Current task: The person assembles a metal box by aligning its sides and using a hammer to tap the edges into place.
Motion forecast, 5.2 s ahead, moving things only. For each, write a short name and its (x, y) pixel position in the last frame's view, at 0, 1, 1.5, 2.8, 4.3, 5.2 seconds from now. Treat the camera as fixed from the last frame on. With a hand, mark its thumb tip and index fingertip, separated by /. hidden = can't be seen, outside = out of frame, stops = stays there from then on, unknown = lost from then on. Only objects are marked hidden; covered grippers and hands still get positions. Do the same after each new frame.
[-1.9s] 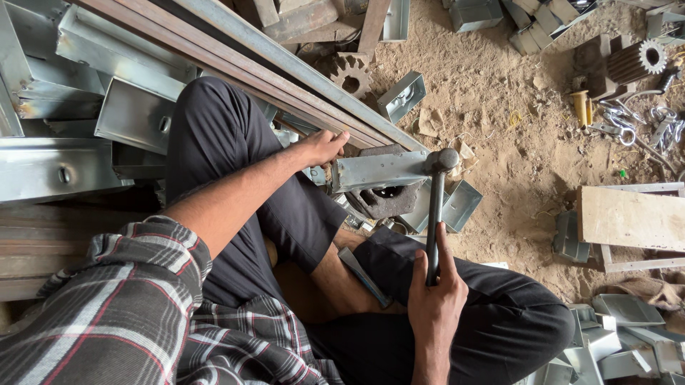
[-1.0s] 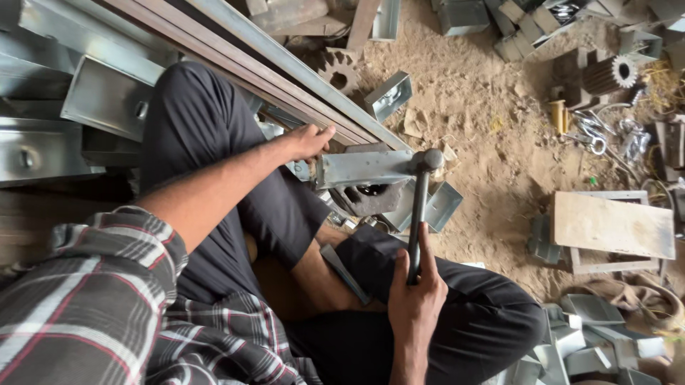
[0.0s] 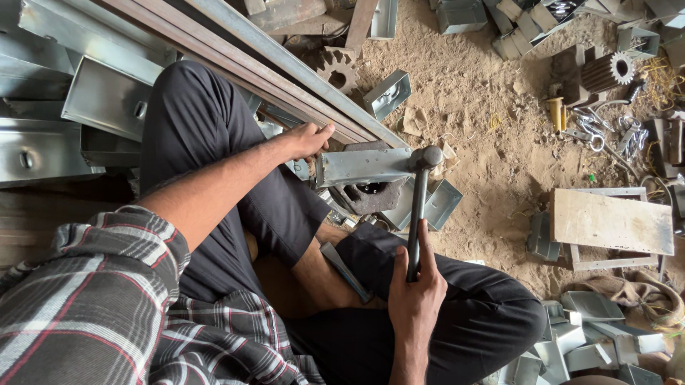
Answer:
steel hammer with dark handle: (420, 200) (416, 199) (396, 195) (400, 200) stops
left hand: (333, 125)/(322, 148) (347, 129)/(339, 157) (357, 146)/(350, 163) (338, 124)/(333, 151) (340, 128)/(331, 150) (350, 147)/(349, 149)
right hand: (401, 247)/(426, 222) (409, 251)/(424, 220) (394, 256)/(403, 223) (400, 258)/(416, 248) stops

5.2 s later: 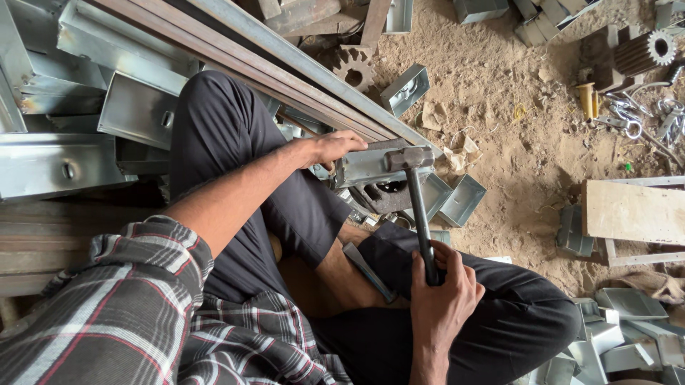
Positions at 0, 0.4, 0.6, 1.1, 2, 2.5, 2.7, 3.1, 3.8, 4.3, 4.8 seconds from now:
left hand: (365, 145)/(364, 147) (375, 151)/(368, 146) (375, 150)/(366, 145) (367, 128)/(367, 151) (360, 133)/(356, 152) (368, 133)/(366, 152) (368, 137)/(359, 161) (359, 143)/(359, 151) (360, 146)/(359, 151) (356, 148)/(359, 159) (352, 148)/(359, 152)

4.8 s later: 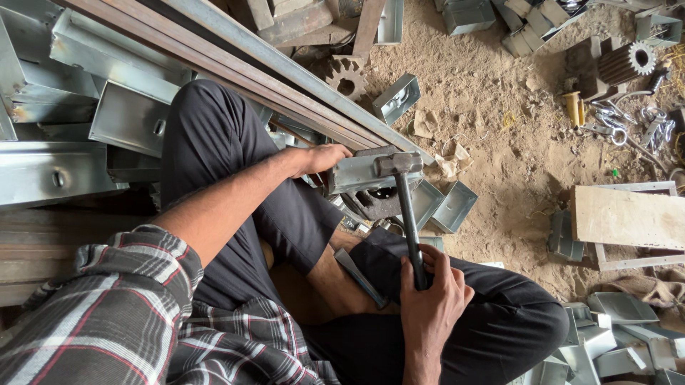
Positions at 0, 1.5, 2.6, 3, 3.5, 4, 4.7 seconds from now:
left hand: (343, 155)/(351, 159) (343, 154)/(350, 158) (359, 148)/(359, 167) (358, 148)/(352, 156) (353, 152)/(352, 158) stops
right hand: (404, 261)/(422, 251) (404, 263)/(423, 252) (404, 263)/(424, 252) (403, 265)/(435, 243) (406, 261)/(433, 242) (399, 261)/(430, 233) (399, 262)/(416, 237)

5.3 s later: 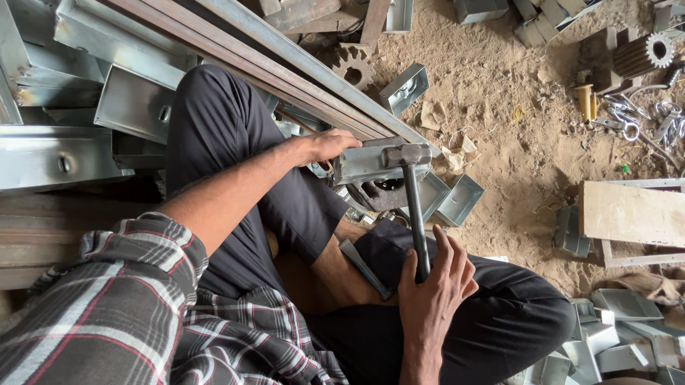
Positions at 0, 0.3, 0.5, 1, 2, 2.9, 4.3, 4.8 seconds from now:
left hand: (358, 143)/(357, 152) (358, 144)/(356, 152) (358, 143)/(356, 152) (359, 145)/(357, 151) (361, 142)/(359, 148) (356, 129)/(347, 155) (370, 140)/(364, 142) (364, 138)/(358, 151)
right hand: (411, 254)/(440, 229) (410, 256)/(447, 224) (409, 257)/(426, 224) (410, 257)/(426, 228) (409, 257)/(428, 233) (407, 259)/(461, 225) (411, 256)/(433, 226) (406, 257)/(433, 225)

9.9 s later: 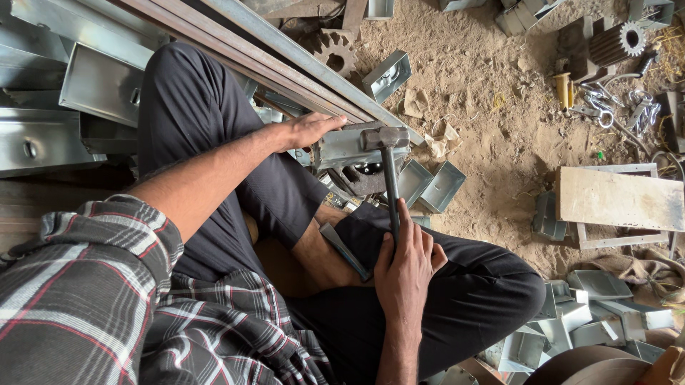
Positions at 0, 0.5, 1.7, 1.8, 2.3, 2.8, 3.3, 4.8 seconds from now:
left hand: (344, 118)/(339, 126) (343, 117)/(345, 138) (342, 121)/(343, 141) (341, 121)/(343, 140) (342, 121)/(344, 141) (343, 121)/(344, 145) (347, 123)/(346, 128) (349, 133)/(343, 148)
right hand: (389, 235)/(406, 202) (388, 236)/(406, 202) (388, 239)/(411, 206) (388, 239)/(405, 210) stops

